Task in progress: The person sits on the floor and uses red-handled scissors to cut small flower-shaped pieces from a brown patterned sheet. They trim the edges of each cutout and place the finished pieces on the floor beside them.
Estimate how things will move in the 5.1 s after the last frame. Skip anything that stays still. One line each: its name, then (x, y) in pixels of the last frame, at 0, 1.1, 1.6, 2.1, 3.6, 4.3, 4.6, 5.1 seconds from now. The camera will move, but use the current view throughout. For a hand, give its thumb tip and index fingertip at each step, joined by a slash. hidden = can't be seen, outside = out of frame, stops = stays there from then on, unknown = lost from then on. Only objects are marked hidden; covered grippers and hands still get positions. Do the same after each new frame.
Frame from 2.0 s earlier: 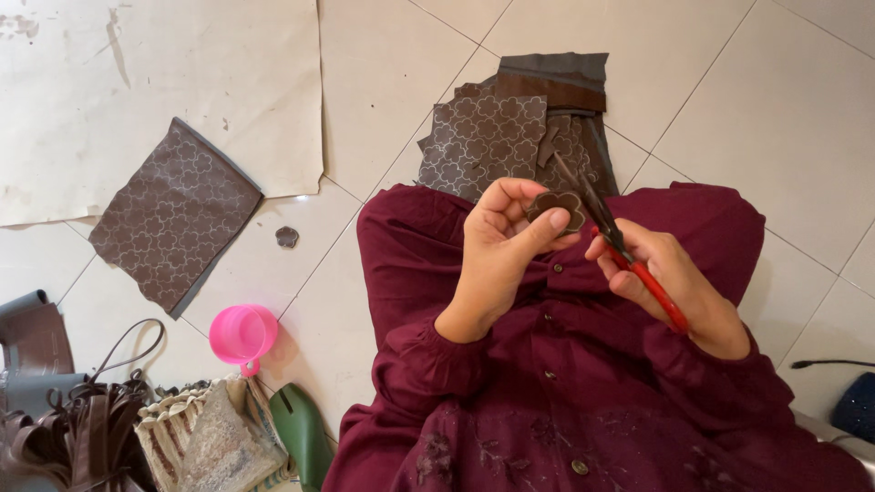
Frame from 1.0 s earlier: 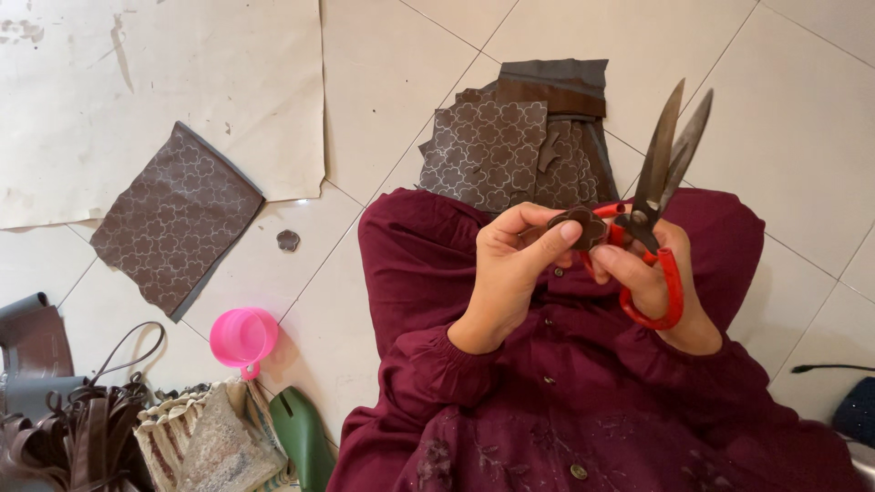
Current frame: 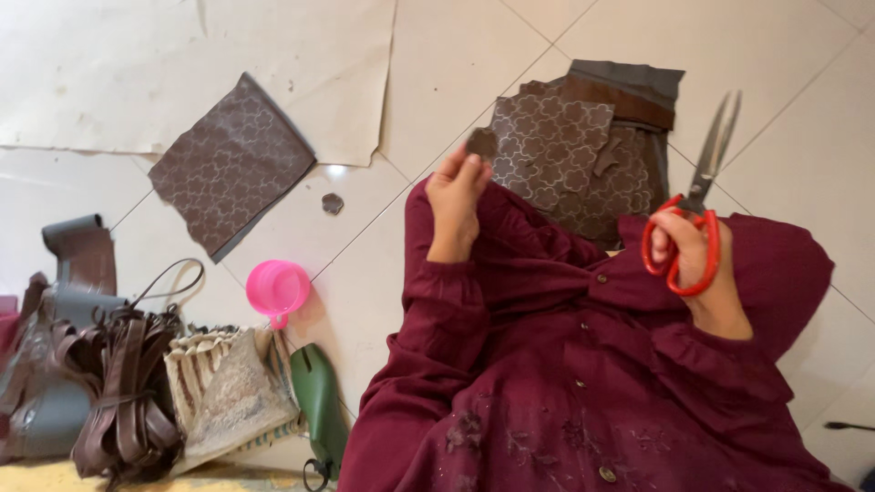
red-handled scissors: (696, 200) (703, 215) (672, 214) (703, 242) (732, 240) (814, 466) outside (621, 176)
brown flower cutout: (481, 144) (329, 214) stops
brown flower-patterned sheet: (544, 150) (545, 149) (567, 116) (690, 160) (580, 202) (512, 163) (456, 208) (460, 206)
left hand: (475, 157)/(470, 140) (539, 184)/(530, 140) (564, 161)/(572, 142) (585, 221)/(574, 177) (525, 250)/(593, 208) (460, 228)/(476, 193) (391, 239)/(393, 226) (396, 241)/(364, 256)
right hand: (666, 215)/(661, 235) (680, 217)/(668, 230) (657, 212)/(642, 215) (662, 222)/(669, 207) (643, 263)/(667, 239) (801, 478)/(873, 491) outside (589, 194)/(596, 196)

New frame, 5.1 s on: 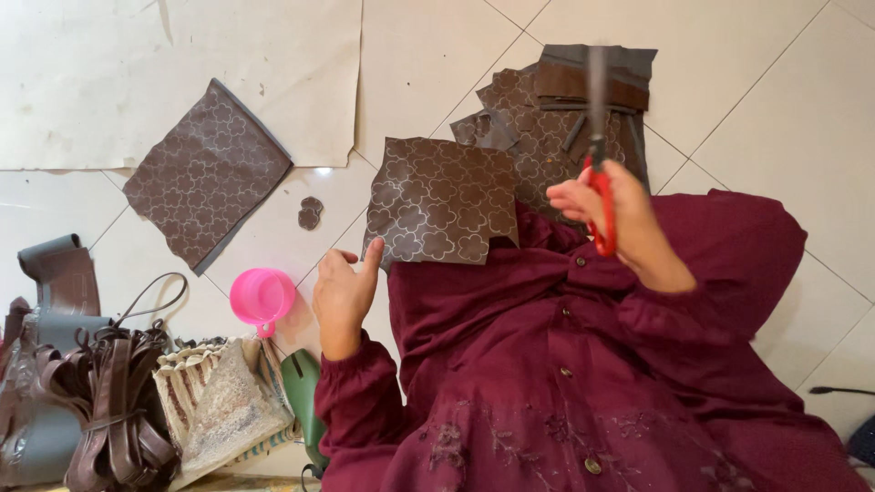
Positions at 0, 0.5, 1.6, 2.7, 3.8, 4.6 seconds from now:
red-handled scissors: (597, 161) (552, 158) (614, 263) (615, 261) (614, 261) (619, 273)
brown flower-patterned sheet: (442, 201) (448, 201) (502, 142) (495, 165) (494, 170) (454, 159)
left hand: (379, 241)/(349, 258) (518, 270)/(528, 286) (551, 201)/(604, 202) (564, 230)/(603, 234) (561, 234)/(594, 227) (514, 222)/(546, 203)
right hand: (567, 181)/(574, 183) (519, 194)/(537, 182) (589, 283)/(587, 262) (610, 298)/(600, 289) (615, 301)/(602, 298) (639, 323)/(588, 281)

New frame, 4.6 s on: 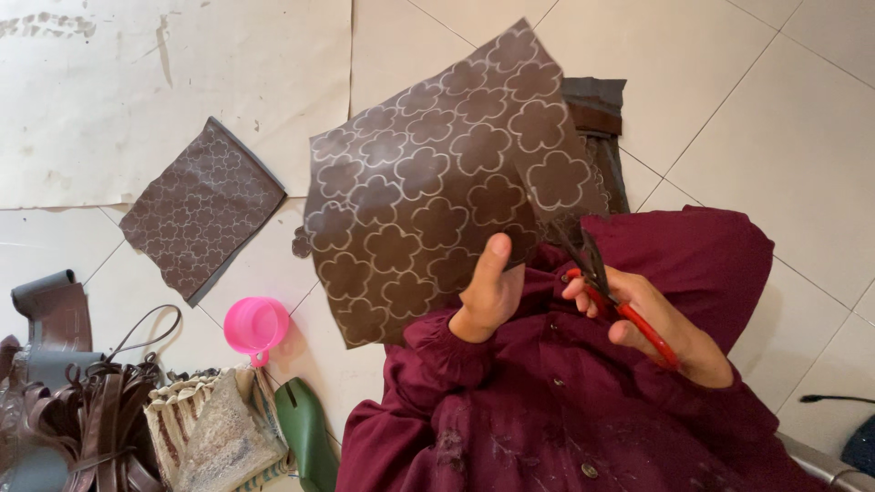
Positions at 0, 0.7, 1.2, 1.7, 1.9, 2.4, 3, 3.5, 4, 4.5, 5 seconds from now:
red-handled scissors: (603, 287) (730, 183) (680, 216) (624, 296) (623, 294) (616, 289) (614, 286) (621, 285) (632, 287) (641, 284) (652, 285)
brown flower-patterned sheet: (440, 184) (563, 164) (565, 190) (556, 171) (547, 181) (544, 182) (539, 180) (546, 180) (555, 187) (559, 188) (571, 200)
left hand: (500, 242)/(529, 223) (475, 347)/(547, 238) (558, 245)/(560, 222) (568, 241)/(568, 240) (575, 245)/(572, 249) (575, 254)/(574, 248) (579, 254)/(577, 258) (582, 257)/(572, 249) (582, 267)/(564, 250) (581, 271)/(565, 250) (571, 285)/(561, 255)
right hand: (624, 334)/(575, 297) (639, 215)/(649, 200) (639, 258)/(633, 222) (623, 337)/(603, 293) (628, 343)/(604, 295) (629, 342)/(605, 302) (626, 336)/(601, 300) (631, 335)/(613, 301) (644, 337)/(633, 300) (654, 338)/(643, 296) (679, 340)/(664, 299)

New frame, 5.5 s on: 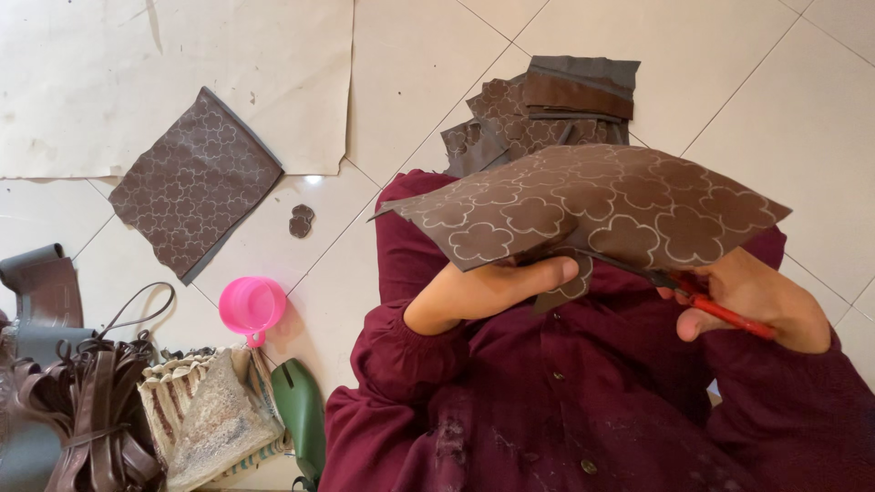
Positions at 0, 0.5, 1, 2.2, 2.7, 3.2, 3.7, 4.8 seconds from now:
red-handled scissors: (663, 280) (676, 289) (665, 280) (629, 273) (620, 265) (611, 253) (622, 255) (620, 279)
brown flower-patterned sheet: (588, 205) (586, 214) (586, 204) (576, 173) (578, 169) (542, 141) (593, 172) (593, 172)
brown flower cutout: hidden hidden hidden hidden hidden (553, 218) (566, 223) (578, 243)
left hand: (567, 272)/(572, 223) (567, 271)/(582, 221) (574, 263)/(579, 215) (574, 238)/(567, 211) (571, 231)/(563, 209) (563, 212)/(567, 167) (589, 232)/(586, 200) (594, 253)/(565, 210)
right hand: (683, 330)/(652, 277) (682, 328)/(667, 293) (690, 320)/(660, 285) (655, 315)/(635, 303) (653, 304)/(629, 302) (623, 275)/(610, 283) (616, 303)/(598, 259) (649, 330)/(595, 294)

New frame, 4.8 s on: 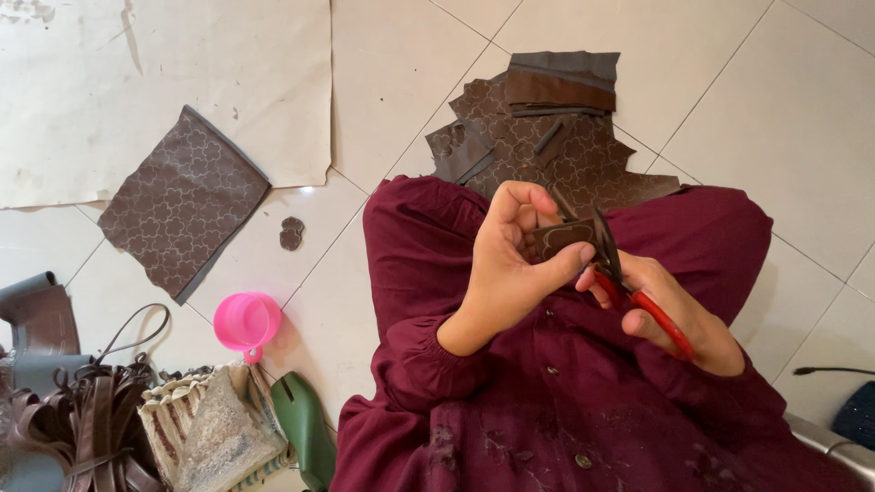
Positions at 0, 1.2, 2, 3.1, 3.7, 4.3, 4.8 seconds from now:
red-handled scissors: (611, 273) (610, 274) (621, 277) (645, 249) (645, 185) (588, 249) (595, 246)
brown flower cutout: (565, 241) (565, 247) (558, 248) (545, 226) (553, 206) (544, 205) (556, 213)
left hand: (582, 249)/(550, 208) (586, 259)/(558, 223) (576, 263)/(551, 223) (560, 237)/(537, 199) (564, 211)/(560, 187) (557, 208)/(548, 178) (565, 217)/(538, 189)
right hand: (641, 323)/(588, 289) (648, 329)/(594, 303) (657, 325)/(618, 299) (667, 295)/(630, 277) (595, 211)/(597, 202) (591, 294)/(559, 251) (612, 294)/(580, 268)

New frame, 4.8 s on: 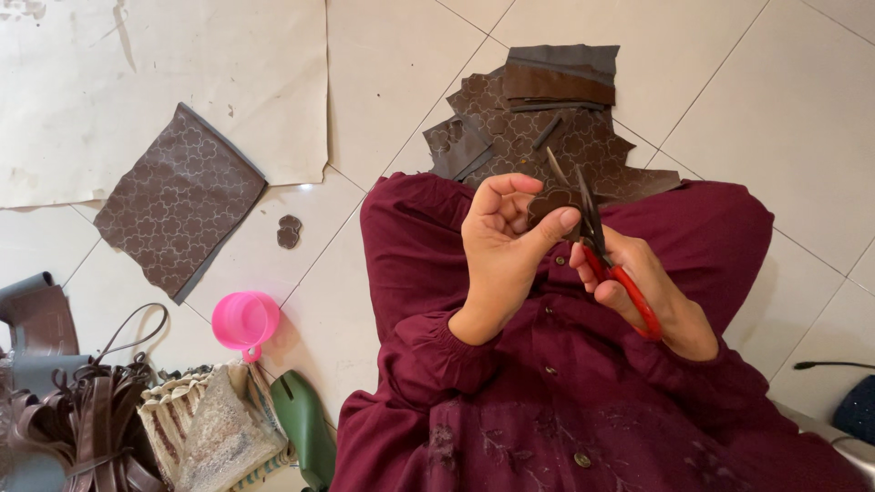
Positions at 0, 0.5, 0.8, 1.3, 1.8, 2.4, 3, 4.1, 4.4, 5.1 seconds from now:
right hand: (611, 292)/(580, 265) (629, 297)/(605, 275) (629, 299)/(613, 276) (624, 298)/(603, 275) (623, 293)/(592, 274) (620, 286)/(586, 274) (615, 283)/(590, 279) (588, 286)/(552, 246) (597, 283)/(559, 256) (611, 287)/(573, 263)

